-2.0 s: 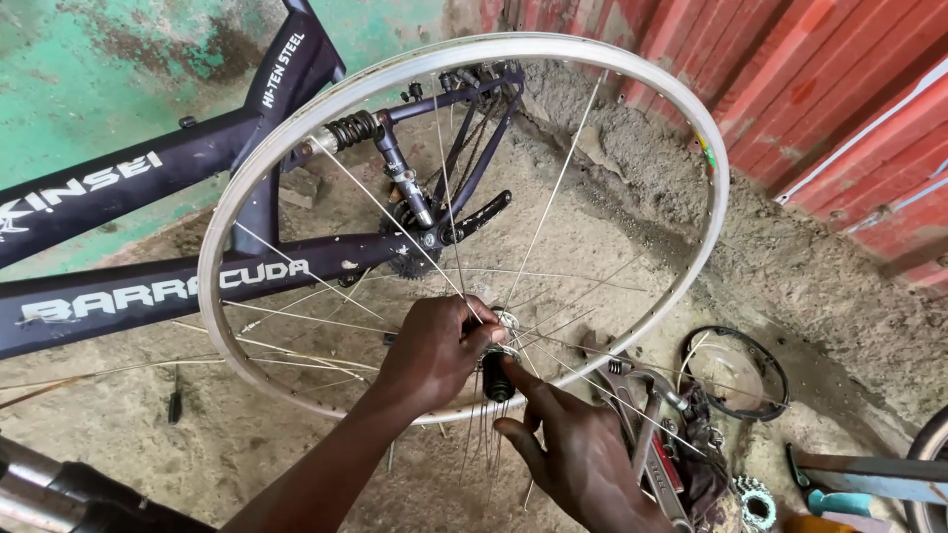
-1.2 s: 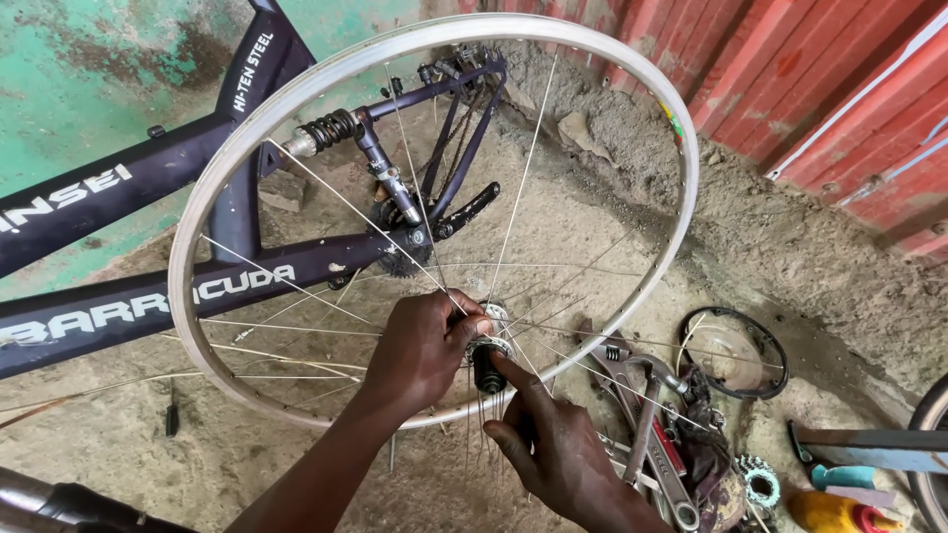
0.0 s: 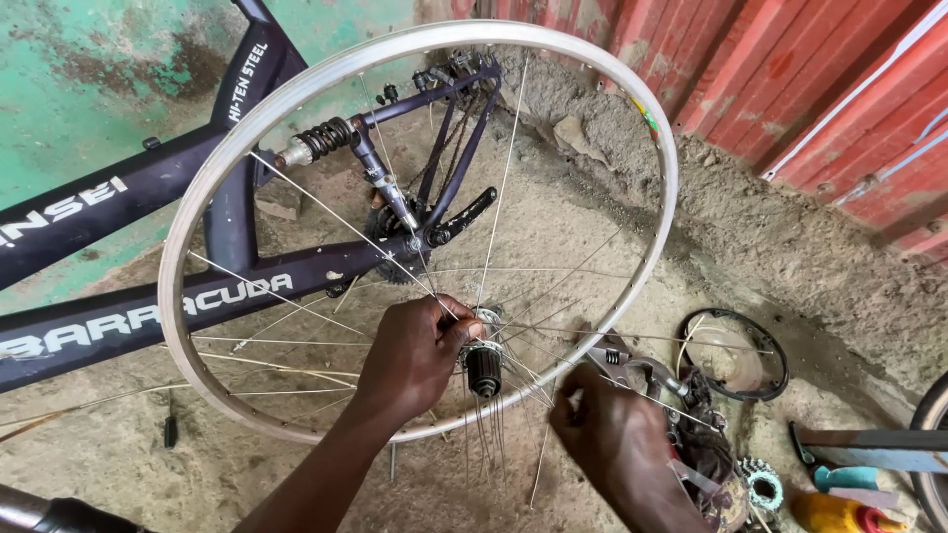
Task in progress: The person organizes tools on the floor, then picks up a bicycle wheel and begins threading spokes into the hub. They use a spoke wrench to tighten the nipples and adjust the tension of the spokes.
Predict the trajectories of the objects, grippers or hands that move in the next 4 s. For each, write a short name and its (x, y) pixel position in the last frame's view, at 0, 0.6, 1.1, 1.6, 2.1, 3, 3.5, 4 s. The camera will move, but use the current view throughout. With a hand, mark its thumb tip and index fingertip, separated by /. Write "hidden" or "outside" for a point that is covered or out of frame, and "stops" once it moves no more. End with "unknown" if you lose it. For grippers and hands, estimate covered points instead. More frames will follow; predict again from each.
silver spoked bicycle wheel without tire: (422, 244) (434, 244) (443, 244) (444, 249) (437, 260) (437, 260) (447, 269) (460, 291)
left hand: (471, 326)/(472, 326) (484, 329)/(477, 332) (485, 334)/(481, 332) (488, 338)/(482, 342) (495, 330)/(489, 337) (487, 343)/(484, 345) (489, 356)/(489, 355) (488, 408)/(427, 372)
right hand: (570, 402)/(569, 393) (591, 313)/(603, 279) (573, 294)/(600, 281) (541, 287)/(550, 271) (547, 283)/(567, 255) (557, 290)/(578, 272) (552, 303)/(560, 277) (558, 293)/(539, 291)

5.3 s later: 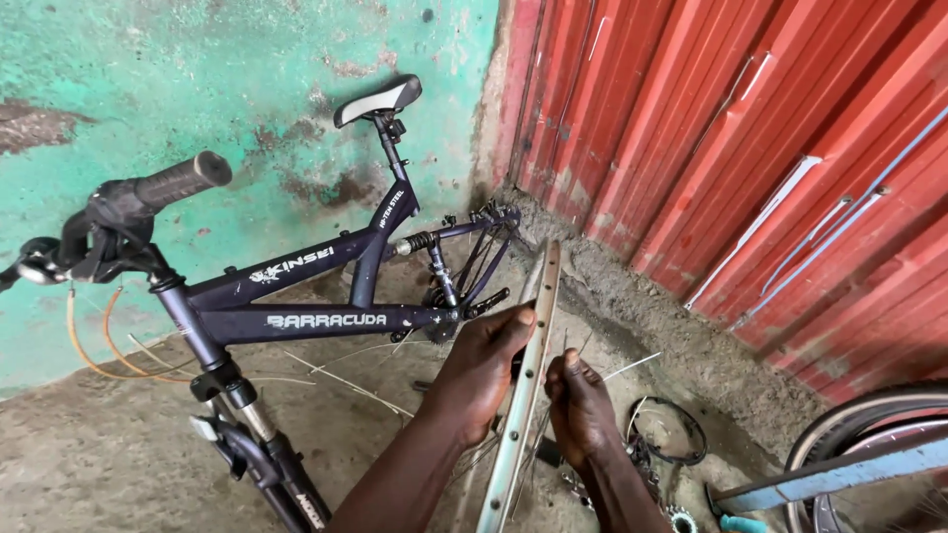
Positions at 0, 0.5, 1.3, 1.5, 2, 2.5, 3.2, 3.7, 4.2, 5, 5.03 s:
silver spoked bicycle wheel without tire: (523, 385) (480, 375) (486, 375) (489, 375) (508, 357) (518, 352) (519, 343) (528, 340) (526, 343) (539, 342) (539, 342)
left hand: (529, 313)/(537, 305) (476, 313)/(490, 347) (485, 324)/(497, 358) (493, 339)/(502, 345) (503, 349)/(516, 344) (507, 351)/(519, 338) (505, 357)/(515, 339) (507, 380)/(512, 357) (506, 382)/(511, 358) (514, 399)/(512, 376) (514, 399)/(512, 376)
right hand: (573, 345)/(563, 366) (514, 352)/(509, 370) (514, 366)/(519, 385) (513, 367)/(512, 380) (529, 350)/(516, 382) (525, 357)/(504, 380) (529, 350)/(500, 372) (534, 358)/(511, 380) (528, 367)/(510, 385) stops

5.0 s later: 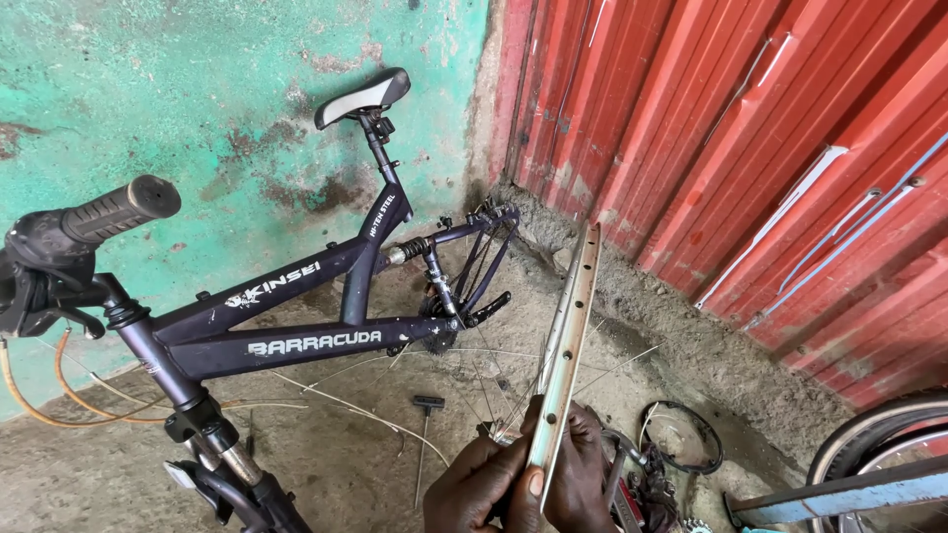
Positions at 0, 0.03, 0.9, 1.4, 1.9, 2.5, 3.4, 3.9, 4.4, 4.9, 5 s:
silver spoked bicycle wheel without tire: (557, 385) (557, 385) (563, 379) (559, 393) (537, 428) (524, 422) (510, 431) (528, 399) (561, 397) (546, 384) (540, 381)
left hand: (533, 464)/(529, 432) (533, 465)/(529, 433) (536, 472)/(534, 437) (542, 458)/(545, 424) (510, 391)/(553, 419) (535, 406)/(539, 424) (518, 370)/(522, 383) (531, 354)/(533, 378) (540, 350)/(535, 397) stops
right hand: (552, 412)/(528, 425) (552, 413)/(527, 424) (555, 416)/(537, 430) (551, 407)/(539, 420) (559, 388)/(558, 393) (536, 377)/(543, 380) (652, 445)/(647, 442) (632, 487)/(625, 479) outside outside outside

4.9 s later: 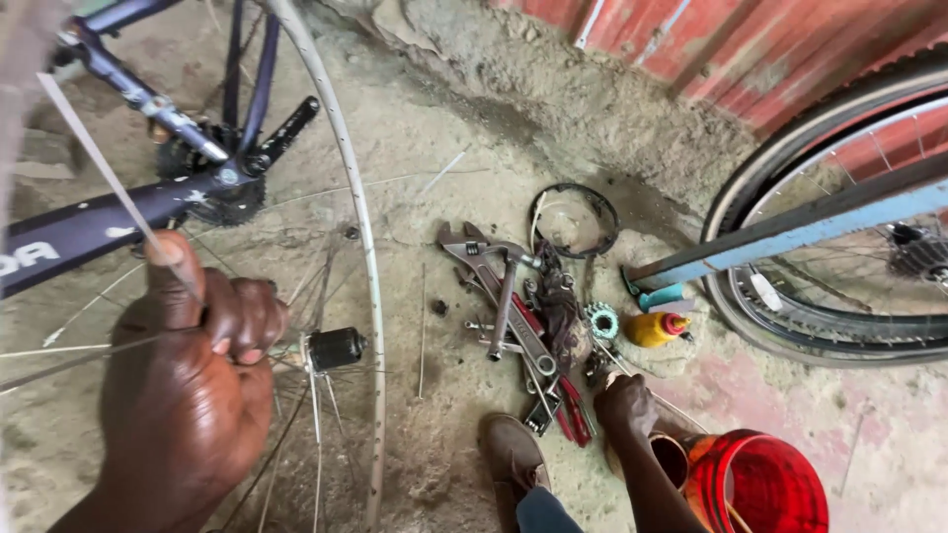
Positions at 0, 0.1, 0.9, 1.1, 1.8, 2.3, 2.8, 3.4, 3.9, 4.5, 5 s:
silver spoked bicycle wheel without tire: (222, 311) (203, 311) (115, 315) (117, 317) (109, 304) (109, 292) (124, 300) (10, 374) (76, 429) (201, 502) (217, 514)
small round dish of spoke nipples: (615, 382) (605, 376) (434, 335) (436, 330) (431, 338) stops
left hand: (151, 250)/(202, 342) (146, 249)/(198, 340) (86, 254)/(155, 346) (88, 253)/(157, 344) (84, 261)/(158, 350) (86, 256)/(160, 345) (98, 256)/(162, 344) outside/(32, 336) outside/(71, 497) (176, 370)/(197, 470) (212, 376)/(201, 485)
right hand: (605, 388)/(622, 389) (594, 389)/(609, 389) (436, 367)/(434, 357) (434, 360)/(441, 345) (445, 345)/(438, 330) (450, 355)/(442, 334) (434, 336)/(433, 332) (425, 270)/(400, 268) unknown

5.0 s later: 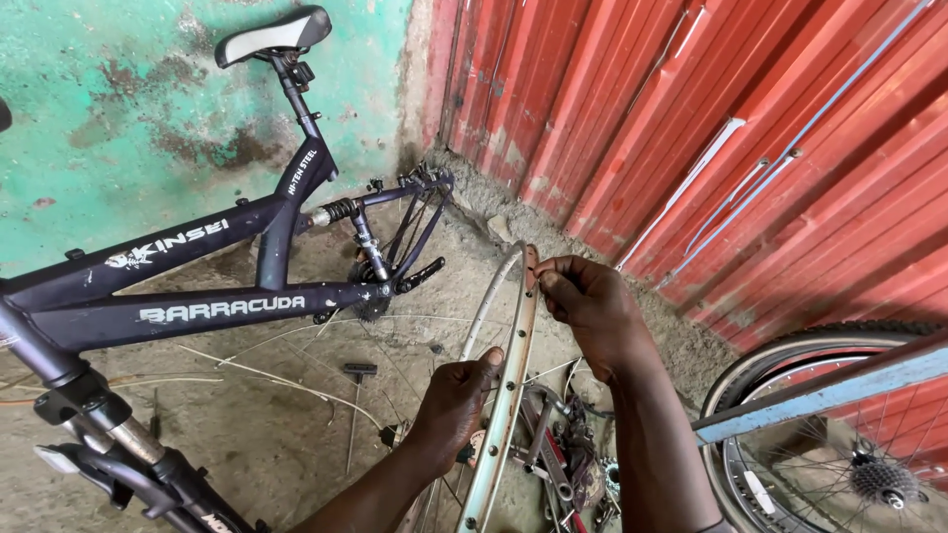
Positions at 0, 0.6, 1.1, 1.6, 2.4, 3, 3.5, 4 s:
silver spoked bicycle wheel without tire: (489, 397) (487, 393) (486, 394) (487, 394) (487, 397) (490, 400) (475, 387) (450, 377)
left hand: (495, 353)/(466, 398) (496, 355)/(463, 400) (497, 354)/(458, 399) (497, 353)/(462, 400) (496, 351)/(464, 396) (499, 350)/(470, 398) (479, 332)/(453, 379) (453, 312)/(431, 364)
right hand: (542, 279)/(543, 295) (546, 279)/(540, 284) (543, 286)/(536, 286) (540, 286)/(535, 287) (539, 284)/(533, 286) (538, 282)/(536, 284) (576, 294)/(564, 290) (551, 294)/(554, 293)

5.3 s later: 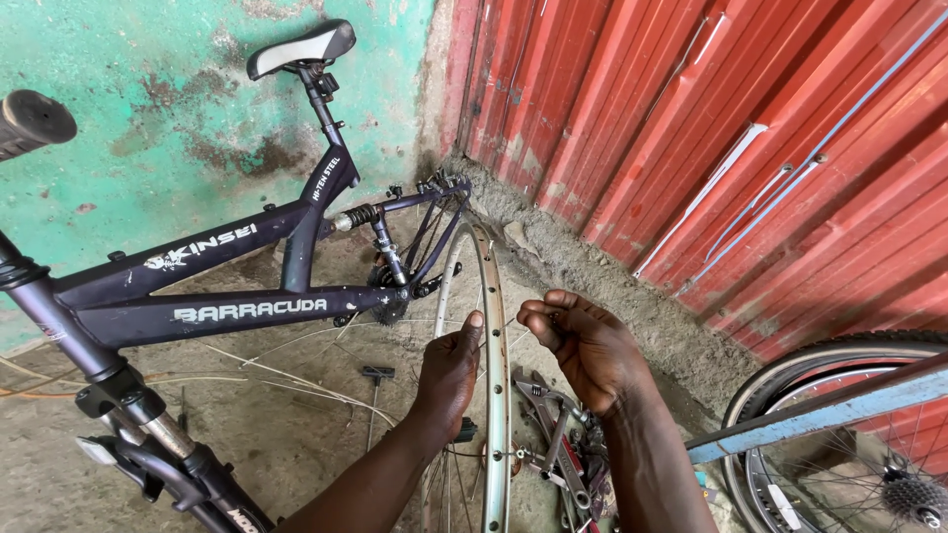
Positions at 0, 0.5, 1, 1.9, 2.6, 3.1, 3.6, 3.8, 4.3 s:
right hand: (558, 311)/(550, 299) (558, 304)/(543, 300) (545, 311)/(531, 304) (528, 310)/(519, 317) (526, 323)/(525, 324) (521, 313)/(553, 350) (524, 325)/(551, 340) (524, 345)/(551, 325) (523, 332)/(539, 336)

